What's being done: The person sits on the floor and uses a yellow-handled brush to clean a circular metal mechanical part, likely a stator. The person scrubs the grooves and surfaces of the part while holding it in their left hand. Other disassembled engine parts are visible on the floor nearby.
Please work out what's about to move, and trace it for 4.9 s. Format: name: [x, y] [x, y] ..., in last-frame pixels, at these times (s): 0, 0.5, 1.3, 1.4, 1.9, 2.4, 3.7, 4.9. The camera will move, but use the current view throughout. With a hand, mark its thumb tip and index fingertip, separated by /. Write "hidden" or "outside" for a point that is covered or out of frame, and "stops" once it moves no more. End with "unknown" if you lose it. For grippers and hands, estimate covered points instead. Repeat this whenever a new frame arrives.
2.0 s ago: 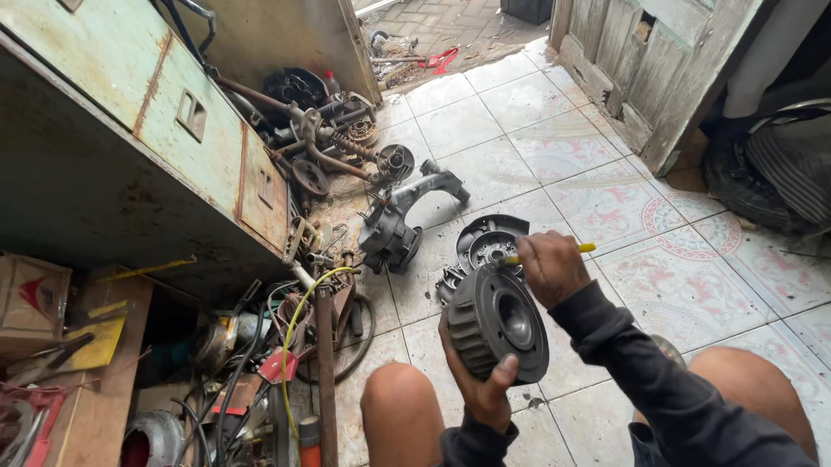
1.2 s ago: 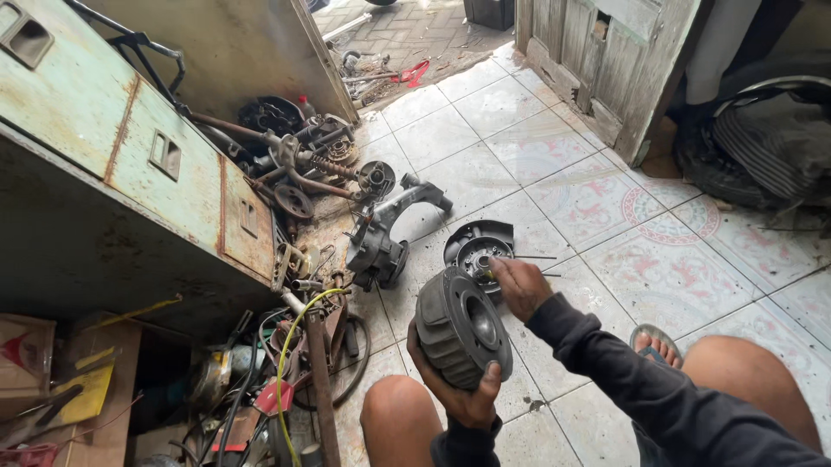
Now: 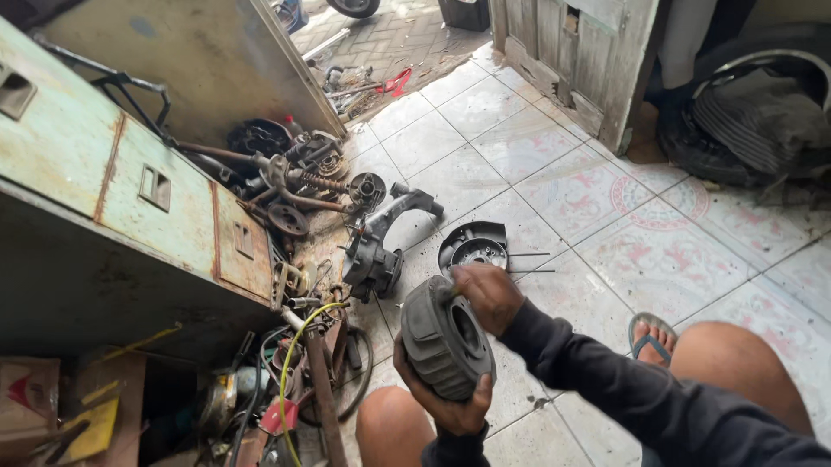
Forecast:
round finned metal flywheel: [447, 339] [452, 340] [457, 337] [462, 341] [448, 346] [452, 344] [472, 341] [457, 351]
yellow-handled brush: [470, 282] [482, 278] [481, 274] [480, 271] [469, 291] [469, 285] [483, 271] [476, 312]
left hand: [484, 376]/[401, 333] [488, 378]/[408, 334] [491, 377]/[412, 329] [494, 381]/[417, 327] [475, 382]/[405, 334] [480, 379]/[408, 332] [492, 371]/[434, 321] [473, 378]/[425, 324]
right hand: [457, 267]/[452, 298] [463, 273]/[464, 280] [461, 273]/[460, 275] [464, 266]/[466, 281] [446, 288]/[462, 307] [454, 289]/[459, 301] [467, 266]/[467, 281] [455, 318]/[470, 333]

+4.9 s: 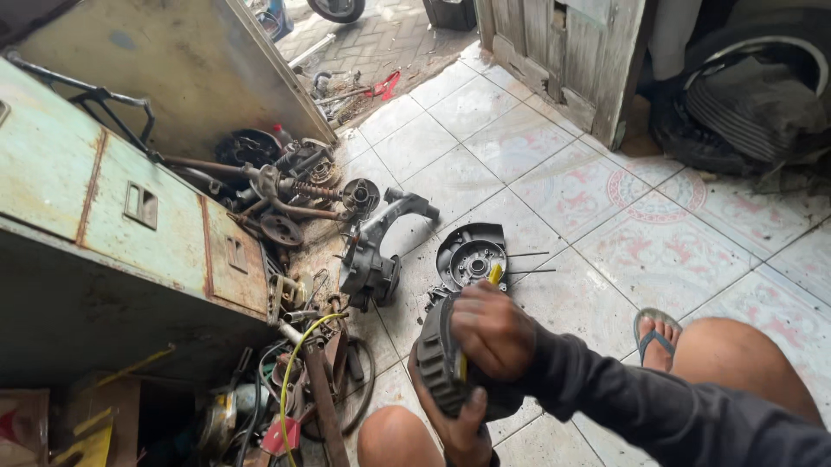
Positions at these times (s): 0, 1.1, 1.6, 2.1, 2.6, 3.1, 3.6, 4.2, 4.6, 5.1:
round finned metal flywheel: [461, 363] [465, 351] [455, 355] [422, 342] [446, 393] [451, 424] [418, 427] [424, 426] [411, 425] [412, 443]
yellow-handled brush: [478, 320] [495, 295] [497, 304] [508, 324] [524, 358] [491, 354] [486, 363] [478, 357] [468, 355] [476, 359]
left hand: [480, 393]/[425, 336] [482, 389]/[418, 335] [471, 395]/[402, 354] [383, 366]/[393, 335] [398, 410]/[421, 380] [414, 442]/[424, 434] [383, 456]/[395, 424] [386, 452]/[398, 422] [378, 449]/[386, 435] [364, 461]/[383, 436]
right hand: [456, 328]/[474, 342] [480, 289]/[481, 306] [480, 294]/[488, 312] [473, 327]/[496, 339] [491, 376]/[504, 372] [452, 368]/[471, 364] [451, 388]/[444, 378] [447, 385]/[451, 378] [433, 377]/[449, 368] [444, 393]/[450, 385]

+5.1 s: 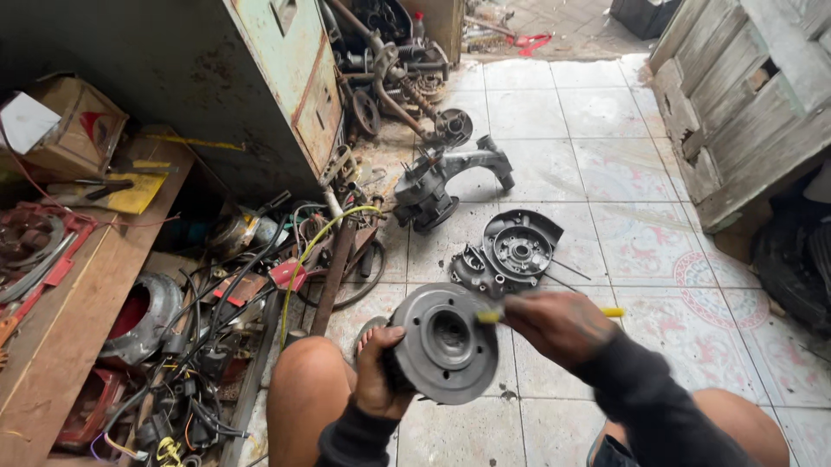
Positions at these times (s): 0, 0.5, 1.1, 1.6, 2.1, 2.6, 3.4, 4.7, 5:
round finned metal flywheel: [443, 342] [451, 341] [457, 345] [433, 337] [463, 349] [448, 335] [477, 343] [481, 336] [488, 330]
yellow-handled brush: [545, 314] [530, 307] [535, 306] [558, 318] [526, 292] [556, 307] [534, 284] [544, 277] [552, 272]
left hand: [398, 330]/[419, 323] [404, 331]/[435, 316] [409, 337]/[420, 319] [380, 337]/[369, 348] [423, 337]/[447, 342] [404, 324]/[425, 327] [435, 326]/[456, 325] [451, 331]/[463, 316] [463, 326]/[465, 301]
right hand: [501, 322]/[504, 320] [484, 302]/[495, 300] [485, 304]/[491, 294] [512, 321]/[504, 311] [483, 294]/[494, 294] [511, 309]/[529, 313] [484, 283]/[496, 280] [506, 286]/[509, 283] [518, 275]/[520, 273]

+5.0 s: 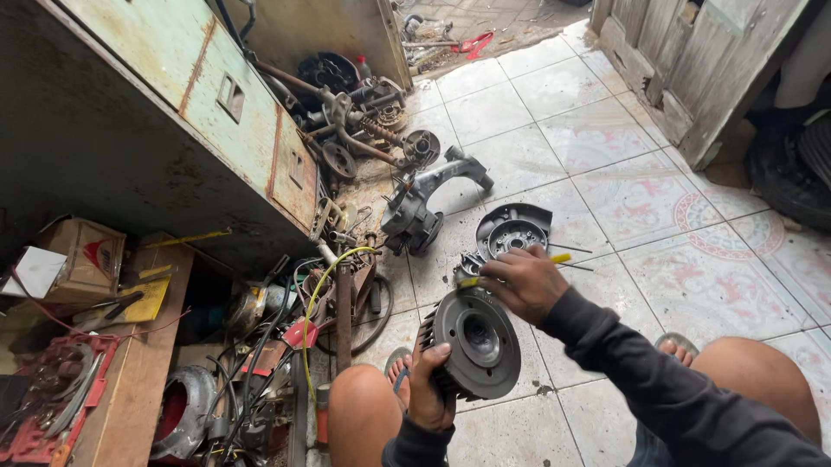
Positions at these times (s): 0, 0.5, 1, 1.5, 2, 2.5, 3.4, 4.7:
yellow-handled brush: [513, 271] [511, 309] [503, 331] [518, 305] [528, 291] [522, 287] [508, 297] [519, 296]
left hand: [444, 347]/[445, 321] [438, 347]/[438, 318] [444, 347]/[447, 320] [449, 340]/[457, 333] [446, 340]/[447, 311] [439, 342]/[447, 312] [447, 341]/[454, 317] [452, 339]/[457, 321]
right hand: [480, 284]/[485, 281] [478, 312]/[479, 312] [464, 336]/[474, 336] [481, 301]/[493, 306] [493, 289]/[500, 295] [494, 292]/[491, 298] [477, 310]/[472, 302] [489, 309]/[483, 307]

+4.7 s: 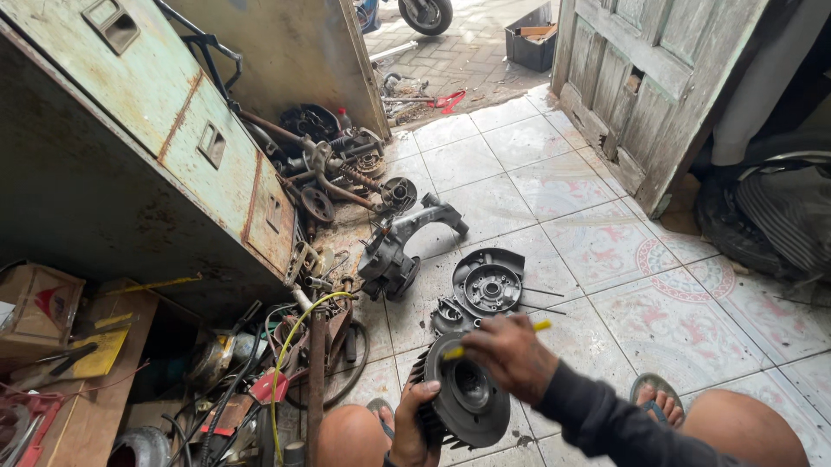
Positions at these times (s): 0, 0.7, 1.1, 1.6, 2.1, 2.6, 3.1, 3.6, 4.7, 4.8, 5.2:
round finned metal flywheel: [462, 390] [462, 390] [465, 397] [469, 398] [472, 402] [477, 400] [477, 399] [471, 404] [468, 396] [470, 406] [474, 406]
yellow-handled brush: [495, 340] [503, 327] [502, 325] [499, 329] [500, 335] [505, 326] [493, 338] [496, 327] [496, 316] [490, 338] [490, 353]
left hand: [429, 386]/[434, 366] [432, 386]/[439, 363] [434, 391]/[441, 364] [443, 388]/[453, 365] [441, 392]/[448, 367] [441, 385]/[463, 387] [441, 382]/[466, 380] [439, 390]/[460, 382] [439, 382]/[458, 376] [442, 391]/[461, 373] [447, 391]/[462, 382]
right hand: [466, 353]/[460, 351] [471, 331]/[482, 332] [479, 335]/[483, 340] [476, 344]/[480, 347] [476, 348]/[474, 345] [482, 337]/[484, 336] [468, 352]/[471, 354] [474, 337]/[473, 340] [469, 335]/[472, 330] [463, 355]/[466, 352] [464, 368]/[468, 370]

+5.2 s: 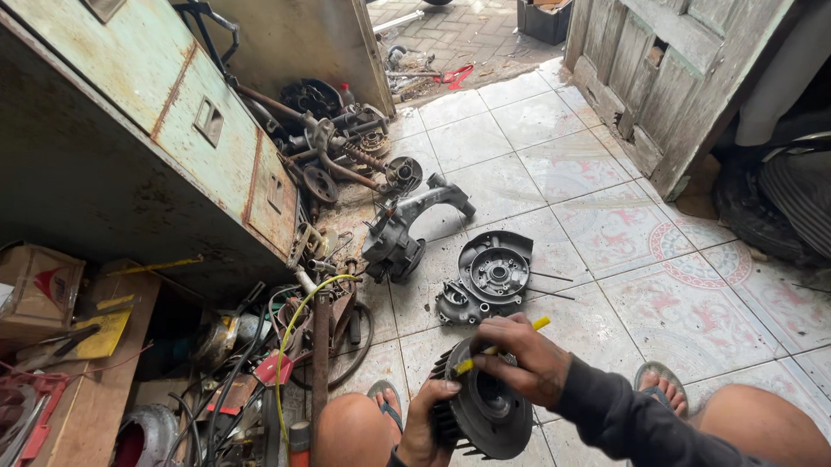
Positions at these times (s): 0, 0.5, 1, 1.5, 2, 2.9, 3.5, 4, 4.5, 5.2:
yellow-handled brush: [501, 345] [521, 317] [509, 322] [499, 347] [523, 321] [518, 316] [518, 326] [503, 350] [531, 311] [508, 348]
left hand: [455, 383]/[471, 373] [451, 381]/[462, 387] [423, 383]/[380, 393] [447, 387]/[463, 375] [450, 383]/[451, 385] [443, 381]/[455, 384] [439, 383]/[386, 386] [449, 373]/[467, 367] [444, 385]/[451, 387] [445, 384]/[469, 376]
right hand: [474, 361]/[478, 363] [495, 327]/[503, 331] [481, 329]/[490, 339] [470, 364]/[482, 365] [490, 330]/[501, 329] [484, 327]/[495, 330] [488, 333]/[492, 341] [484, 324]/[489, 325] [494, 323]/[503, 320] [477, 362]/[486, 362]

